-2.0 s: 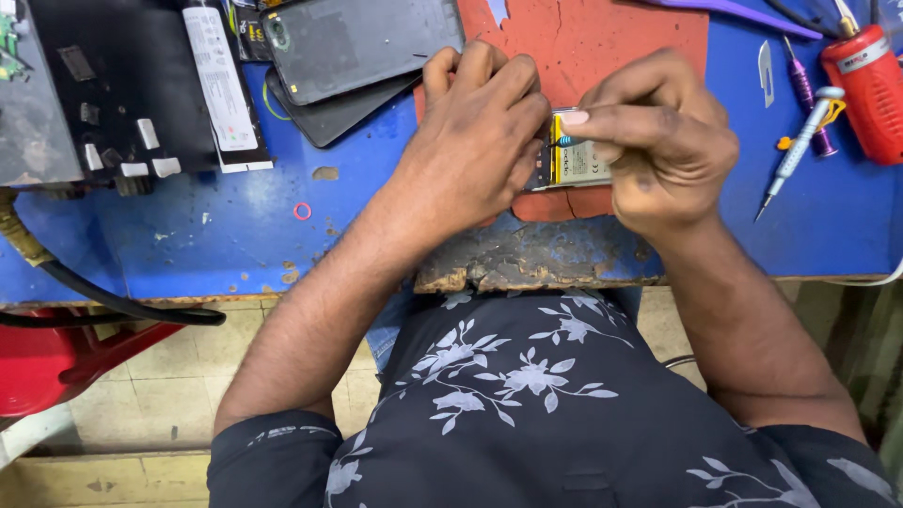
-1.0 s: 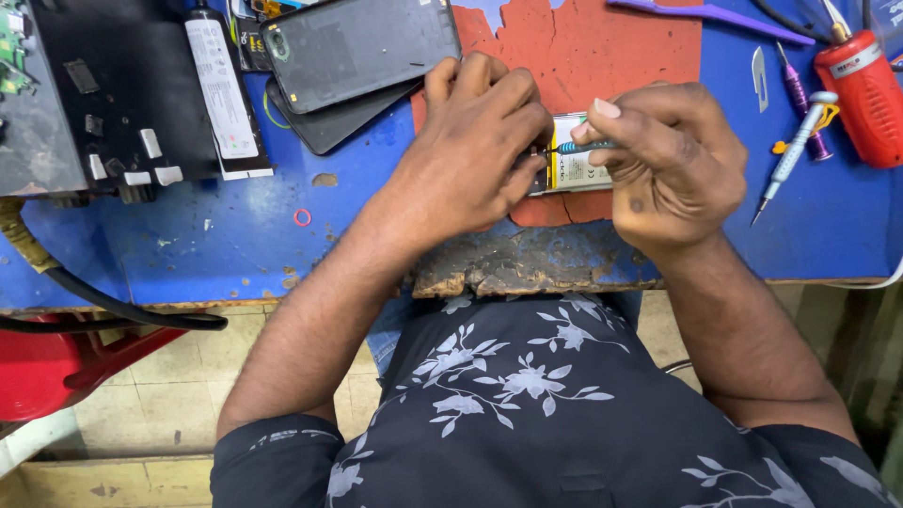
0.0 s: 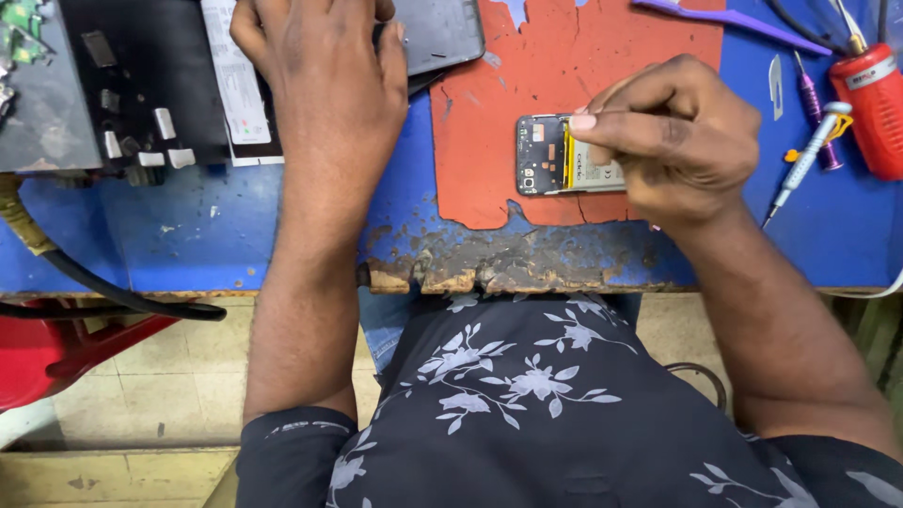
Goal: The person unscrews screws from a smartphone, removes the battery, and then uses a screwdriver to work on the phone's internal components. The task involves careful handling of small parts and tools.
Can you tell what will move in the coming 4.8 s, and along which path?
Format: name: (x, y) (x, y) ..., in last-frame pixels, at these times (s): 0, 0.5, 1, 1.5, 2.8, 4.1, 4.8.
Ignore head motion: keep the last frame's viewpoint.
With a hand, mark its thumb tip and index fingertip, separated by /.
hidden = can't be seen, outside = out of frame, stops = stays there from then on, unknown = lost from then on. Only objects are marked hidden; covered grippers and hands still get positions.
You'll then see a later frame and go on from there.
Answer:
opened smartphone with exposed battery: (594, 155) (587, 154) (589, 154) (590, 155) (588, 158) (581, 154) (573, 161)
teal precision screwdriver: (577, 122) (570, 111) (569, 109) (578, 102) (582, 101) hidden (543, 94)
left hand: (390, 31)/(380, 6) (528, 147)/(534, 109) (528, 152)/(530, 118) (530, 153)/(532, 116) (387, 36)/(383, 21) (518, 148)/(526, 89) (516, 148)/(520, 92)
right hand: (593, 119)/(581, 122) (575, 128)/(569, 88) (573, 91)/(560, 83) (587, 89)/(567, 76) (571, 88)/(579, 46) (546, 87)/(515, 74) (546, 87)/(520, 41)

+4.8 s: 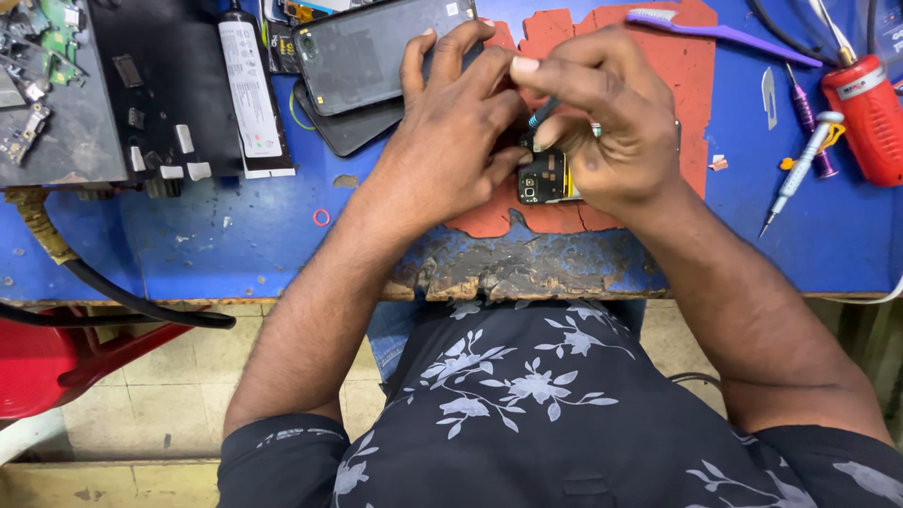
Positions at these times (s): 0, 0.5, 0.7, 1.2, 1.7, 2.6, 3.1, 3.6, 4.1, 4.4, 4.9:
teal precision screwdriver: (545, 111) (561, 112) (578, 106) (564, 127) (562, 133) (543, 135) (533, 136) (544, 138) (554, 140) (571, 135) hidden
left hand: (519, 164)/(523, 112) (499, 124)/(508, 111) (516, 143)/(519, 126) (408, 50)/(397, 33) (403, 60)/(390, 44) (507, 168)/(515, 136) (503, 166)/(519, 120) (500, 167)/(512, 129) (512, 169)/(514, 140) (463, 102)/(467, 85) (392, 58)/(383, 42)
right hand: (547, 106)/(523, 64) (560, 101)/(560, 69) (563, 97)/(581, 55) (560, 112)/(552, 85) (561, 118)/(555, 97) (541, 129)/(522, 113) (533, 137)/(532, 108) (555, 129)/(527, 114) (570, 122)/(563, 101) (578, 117)/(564, 96) (552, 147)/(537, 154)

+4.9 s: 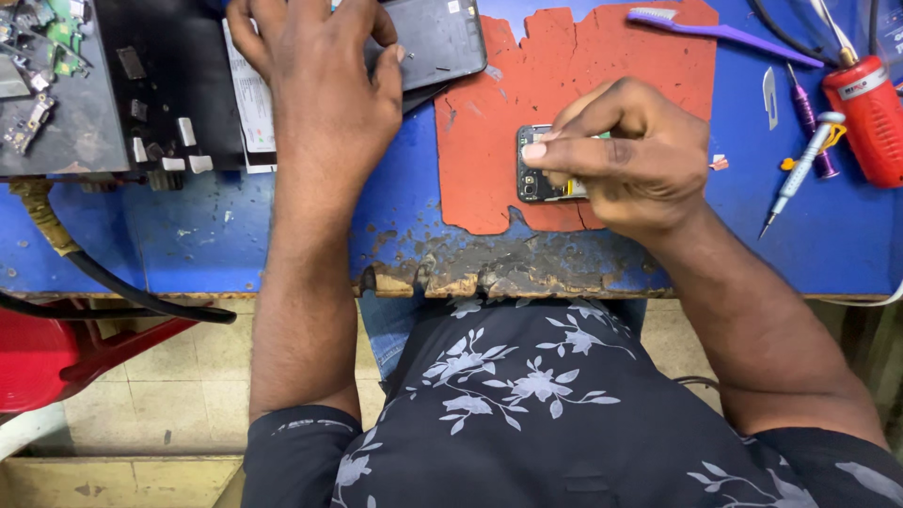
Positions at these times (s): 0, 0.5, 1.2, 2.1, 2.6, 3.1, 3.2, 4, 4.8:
left hand: (391, 56)/(381, 40) (484, 125)/(484, 108) (506, 171)/(524, 136) (488, 136)/(494, 119) (408, 55)/(394, 41) (491, 129)/(500, 106) (506, 146)/(517, 124) (513, 155)/(529, 138) (499, 149)/(521, 128)
right hand: (551, 145)/(534, 153) (568, 136)/(535, 132) (554, 126)/(533, 114) (580, 129)/(566, 108) (569, 170)/(538, 173) (569, 149)/(537, 151) (570, 150)/(537, 152) (558, 150)/(534, 158) (558, 137)/(544, 116)

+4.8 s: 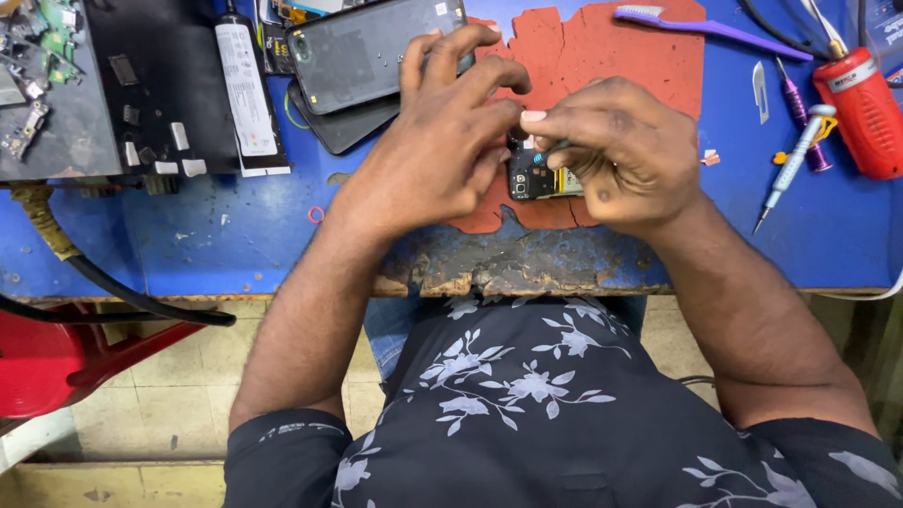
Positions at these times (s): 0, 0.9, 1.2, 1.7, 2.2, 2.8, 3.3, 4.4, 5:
opened smartphone with exposed battery: (573, 172) (569, 172) (572, 172) (577, 158) (583, 151) (582, 151) (582, 148) (580, 153) (576, 169)
teal precision screwdriver: (552, 151) (552, 150) (556, 148) (529, 176) hidden hidden hidden hidden (576, 142)
left hand: (492, 148)/(514, 127) (500, 157)/(515, 138) (498, 168)/(517, 149) (501, 158)/(518, 139) (504, 163)/(526, 129) (506, 154)/(519, 128) (502, 160)/(522, 128) (501, 158)/(520, 130) (478, 125)/(491, 114)
right hand: (551, 135)/(537, 115) (549, 136)/(535, 116) (551, 138)/(547, 116) (532, 162)/(519, 149) (534, 197)/(504, 222) (530, 184)/(502, 181) (558, 178)/(514, 197) (529, 184)/(502, 179) (589, 120)/(571, 106)

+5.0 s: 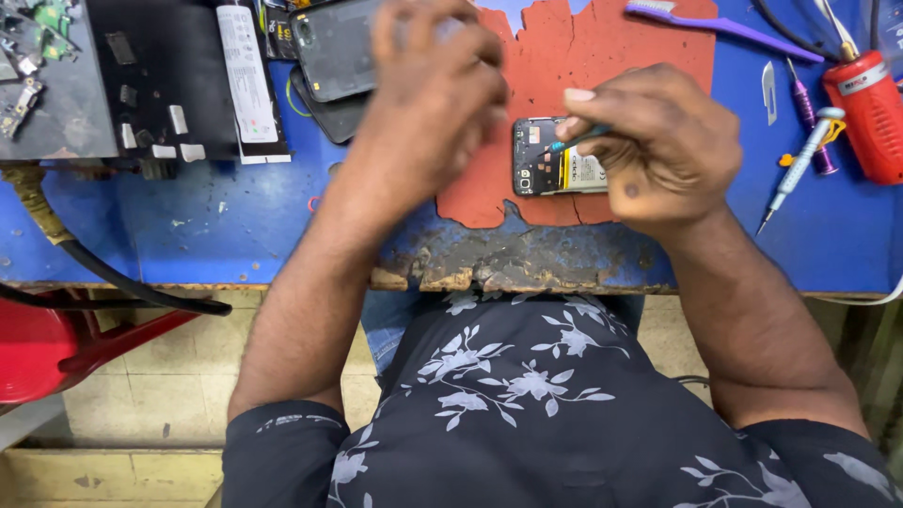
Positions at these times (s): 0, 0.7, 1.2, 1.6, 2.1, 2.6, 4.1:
teal precision screwdriver: (581, 135) (551, 154) (548, 156) (545, 157) (617, 173) (610, 203) (625, 183)
left hand: (481, 115)/(495, 103) (432, 36)/(419, 13) (501, 146)/(509, 138) (507, 165)/(517, 144) (535, 195)/(548, 119) (537, 205)/(551, 117) (518, 200)/(543, 106)
right hand: (595, 112)/(578, 97) (552, 150)/(540, 126) (551, 151)/(518, 142) (576, 136)/(549, 126) (617, 181)/(571, 148) (600, 207)/(558, 165) (600, 192)/(580, 147)

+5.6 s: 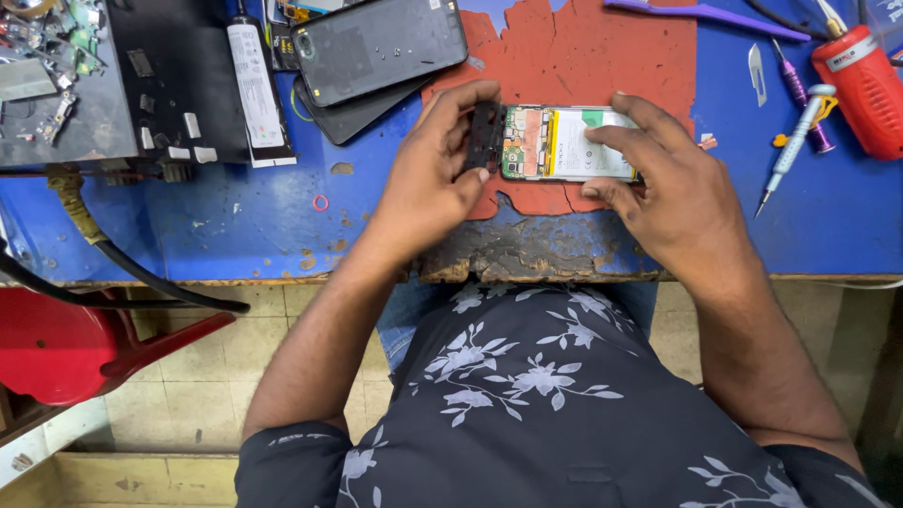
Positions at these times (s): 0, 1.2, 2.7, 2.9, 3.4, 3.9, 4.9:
opened smartphone with exposed battery: (578, 144) (587, 141) (583, 144) (572, 141) (514, 214) (523, 221) (509, 199)
black plastic motherboard cover: (484, 137) (396, 72) (365, 51) stops
left hand: (485, 173)/(496, 86) (395, 91)/(387, 27) (475, 160)/(472, 131) (481, 188)/(465, 129) (446, 172)/(537, 144) (476, 192)/(558, 168) (435, 173)/(525, 130)
right hand: (584, 189)/(593, 130) (593, 185)/(603, 128) (599, 196)/(602, 78) (568, 198)/(617, 86) (561, 196)/(551, 184) (564, 191)/(562, 184) (526, 228)/(567, 209)

